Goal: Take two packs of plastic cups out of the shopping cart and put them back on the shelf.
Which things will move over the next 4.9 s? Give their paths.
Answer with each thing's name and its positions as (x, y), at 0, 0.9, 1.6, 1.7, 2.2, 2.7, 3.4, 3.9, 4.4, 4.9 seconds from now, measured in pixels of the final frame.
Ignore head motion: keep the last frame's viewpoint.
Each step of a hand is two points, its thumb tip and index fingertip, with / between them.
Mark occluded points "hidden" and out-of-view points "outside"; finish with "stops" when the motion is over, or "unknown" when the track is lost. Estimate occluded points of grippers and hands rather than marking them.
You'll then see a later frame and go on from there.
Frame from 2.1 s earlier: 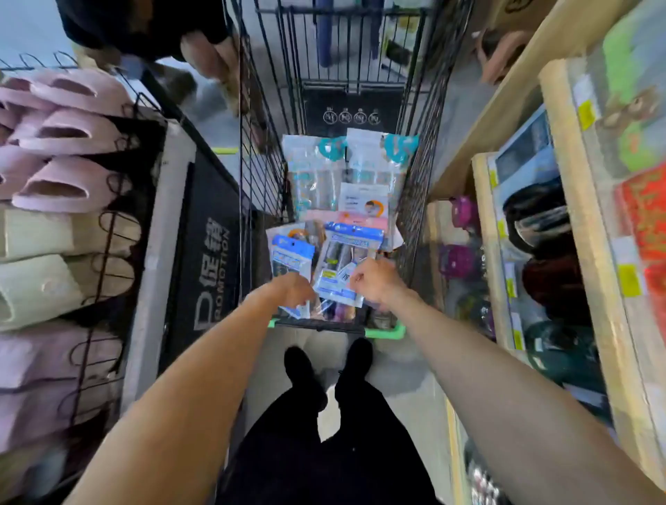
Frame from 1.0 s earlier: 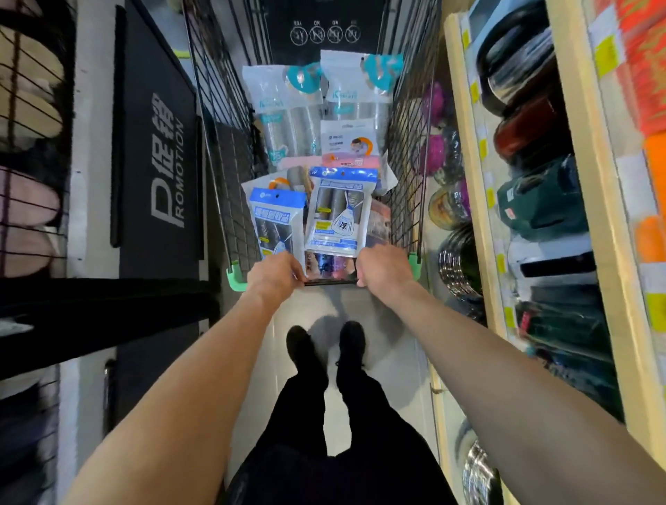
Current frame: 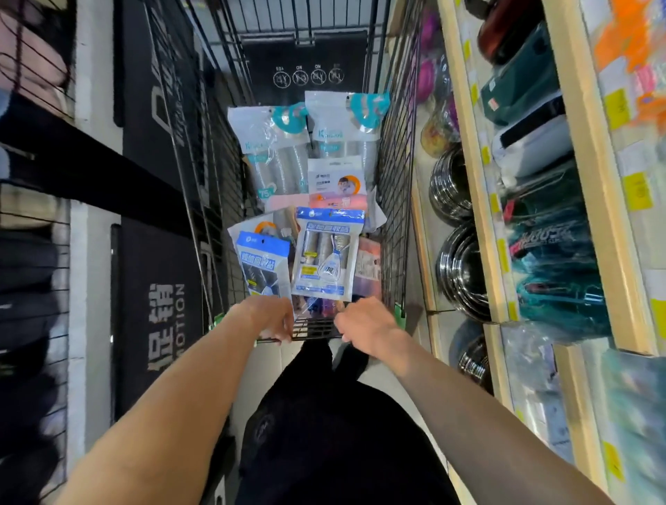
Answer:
black wire shopping cart: (309, 182) (301, 163) stops
pack of clear plastic cups: (273, 152) (258, 176) (242, 147) (226, 121) (264, 86) (577, 128) outside outside outside outside
pack of clear plastic cups: (346, 135) (326, 155) (305, 144) (299, 121) (408, 131) outside outside outside outside outside
left hand: (288, 344)/(286, 340) (264, 198)/(249, 193) (247, 179)/(228, 163) (240, 159)/(216, 144) (270, 135)/(240, 107) (544, 154)/(547, 115) outside outside outside outside
right hand: (354, 329)/(356, 330) (337, 182)/(350, 177) (323, 170)/(344, 153) (320, 154)/(341, 137) (424, 173)/(457, 163) (642, 318)/outside (652, 368)/outside outside outside outside

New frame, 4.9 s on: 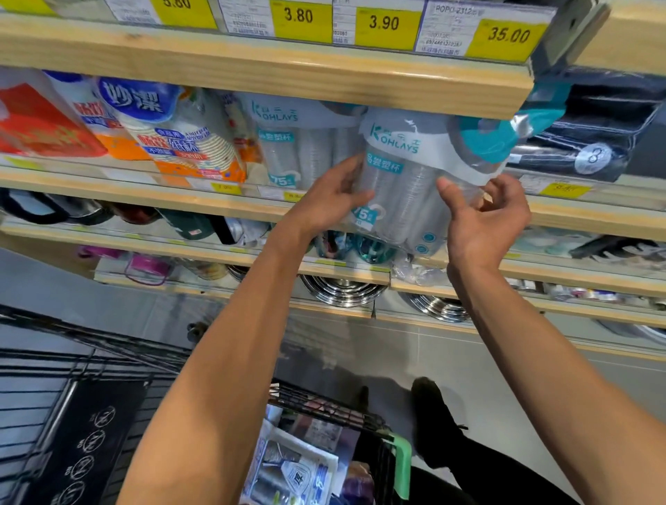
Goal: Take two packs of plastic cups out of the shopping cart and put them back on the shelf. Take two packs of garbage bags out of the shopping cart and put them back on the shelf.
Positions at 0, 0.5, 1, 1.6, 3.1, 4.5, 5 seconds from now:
black wire shopping cart: (156, 443) (156, 443) (156, 443) (156, 443) outside outside outside
pack of clear plastic cups: (427, 177) (378, 155) (382, 151) stops
left hand: (368, 196)/(372, 165) (343, 186)/(332, 152) (346, 161)/(329, 162) (331, 180)/(321, 190) outside outside outside
right hand: (439, 176)/(472, 180) (420, 122)/(444, 118) (418, 132)/(436, 119) (389, 204)/(423, 175) outside outside outside

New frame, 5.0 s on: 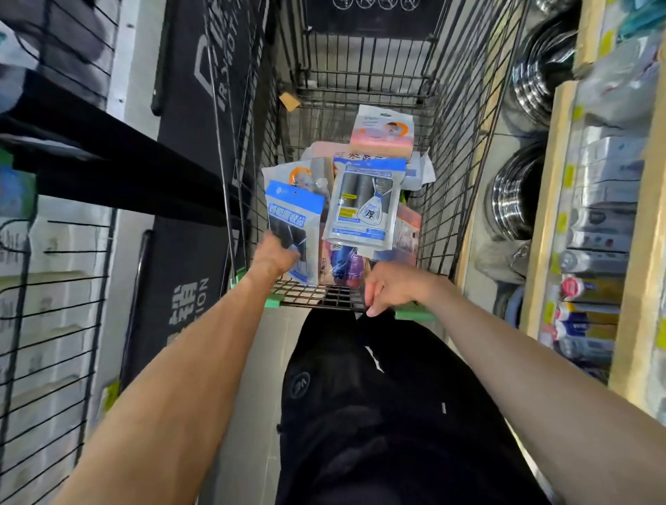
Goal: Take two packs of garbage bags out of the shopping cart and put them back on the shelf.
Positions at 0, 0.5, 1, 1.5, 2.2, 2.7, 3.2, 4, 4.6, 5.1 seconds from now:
black wire shopping cart: (354, 141) (408, 177) stops
blue and white garbage bag pack: (293, 231) (295, 239) (310, 239) (297, 205) (372, 103) (568, 128) outside outside outside outside
blue and white garbage bag pack: (364, 202) (349, 192) (354, 180) (372, 153) (571, 122) outside hidden hidden outside outside
left hand: (299, 256)/(280, 241) (298, 246)/(269, 234) (285, 241)/(272, 229) (287, 209)/(286, 198) (394, 103)/(387, 79) outside outside outside outside outside
right hand: (370, 315)/(367, 305) (352, 217)/(375, 214) (364, 217)/(391, 206) (375, 196)/(394, 188) (462, 183)/(497, 185) outside outside outside outside outside

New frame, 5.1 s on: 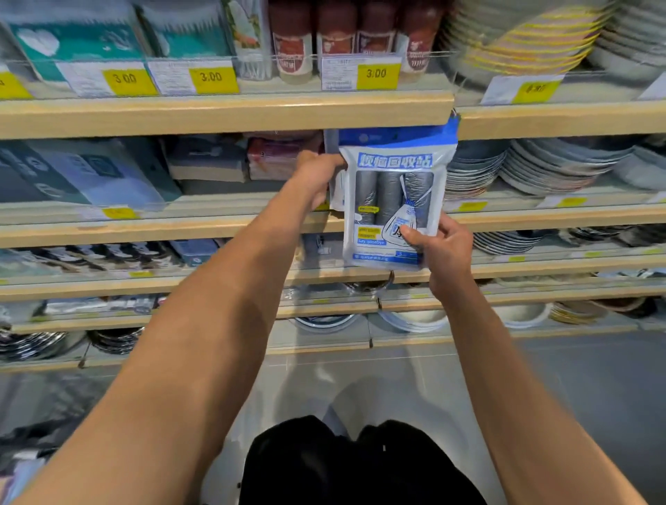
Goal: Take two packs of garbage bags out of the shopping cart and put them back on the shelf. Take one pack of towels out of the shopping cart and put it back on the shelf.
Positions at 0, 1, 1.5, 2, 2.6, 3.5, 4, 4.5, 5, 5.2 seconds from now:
black wire shopping cart: (26, 469) (26, 469) (26, 469) (26, 469) (26, 469) outside outside stops
blue and white garbage bag pack: (395, 196) (379, 180) (370, 163) (368, 167) hidden hidden hidden hidden hidden hidden
long pink and blue towel pack: outside outside outside outside outside outside outside (28, 503) outside outside
left hand: (353, 169)/(333, 166) (325, 163)/(337, 182) (353, 170)/(326, 168) (342, 175)/(328, 185) (86, 345)/(84, 349) outside outside outside outside outside
right hand: (400, 234)/(410, 218) (388, 202)/(395, 188) (377, 150)/(400, 159) (383, 168)/(411, 165) (87, 333)/(97, 338) (4, 448)/(4, 455) outside outside/(4, 451) outside/(8, 457) outside/(6, 463)

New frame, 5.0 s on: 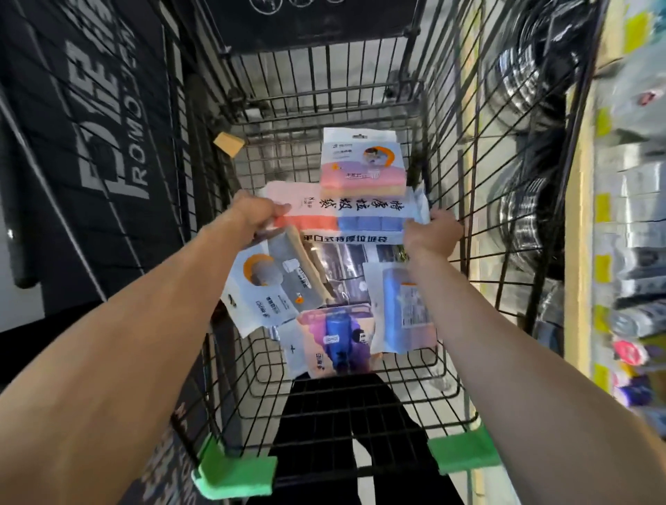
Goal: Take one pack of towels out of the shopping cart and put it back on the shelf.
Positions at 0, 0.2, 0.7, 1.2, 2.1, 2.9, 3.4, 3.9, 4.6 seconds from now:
long pink and blue towel pack: (343, 208) (328, 205) (317, 162) outside hidden hidden hidden hidden hidden
left hand: (290, 217)/(269, 212) (272, 190)/(244, 182) (213, 120)/(178, 53) unknown
right hand: (407, 218)/(421, 216) (391, 229)/(414, 219) (419, 228)/(431, 216) outside unknown

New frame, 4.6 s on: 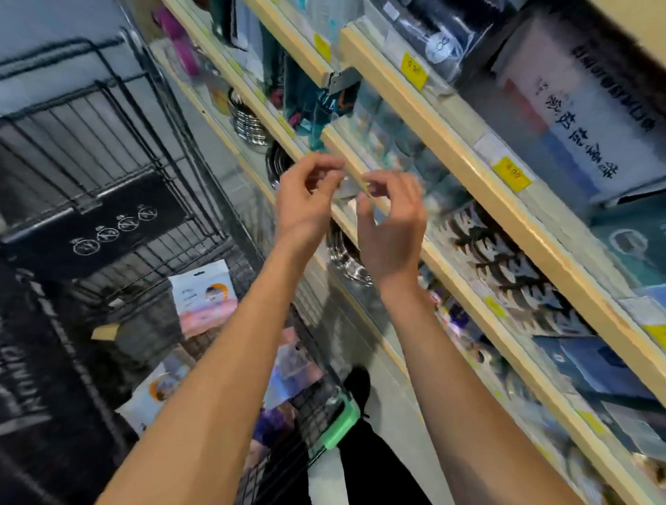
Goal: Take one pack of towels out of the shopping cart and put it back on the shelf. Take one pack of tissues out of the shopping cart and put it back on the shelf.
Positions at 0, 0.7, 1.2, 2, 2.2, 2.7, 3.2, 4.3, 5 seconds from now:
dark purple tissue multipack: (231, 362) (231, 362) (231, 368) (212, 348) (206, 321) (170, 314) (267, 183) (594, 128) (588, 124)
left hand: (339, 176)/(349, 170) (146, 387)/(147, 386) (176, 361)/(182, 355) (170, 351)/(155, 345) (158, 329)/(153, 336) (125, 343)/(109, 318) (198, 189)/(171, 147) (508, 65)/(496, 36) (493, 109)/(487, 68)
right hand: (368, 194)/(367, 180) (222, 350)/(227, 341) (233, 349)/(254, 330) (210, 333)/(226, 317) (198, 307)/(219, 290) (189, 282)/(211, 272) (341, 179)/(371, 194) outside (596, 188)/(608, 207)

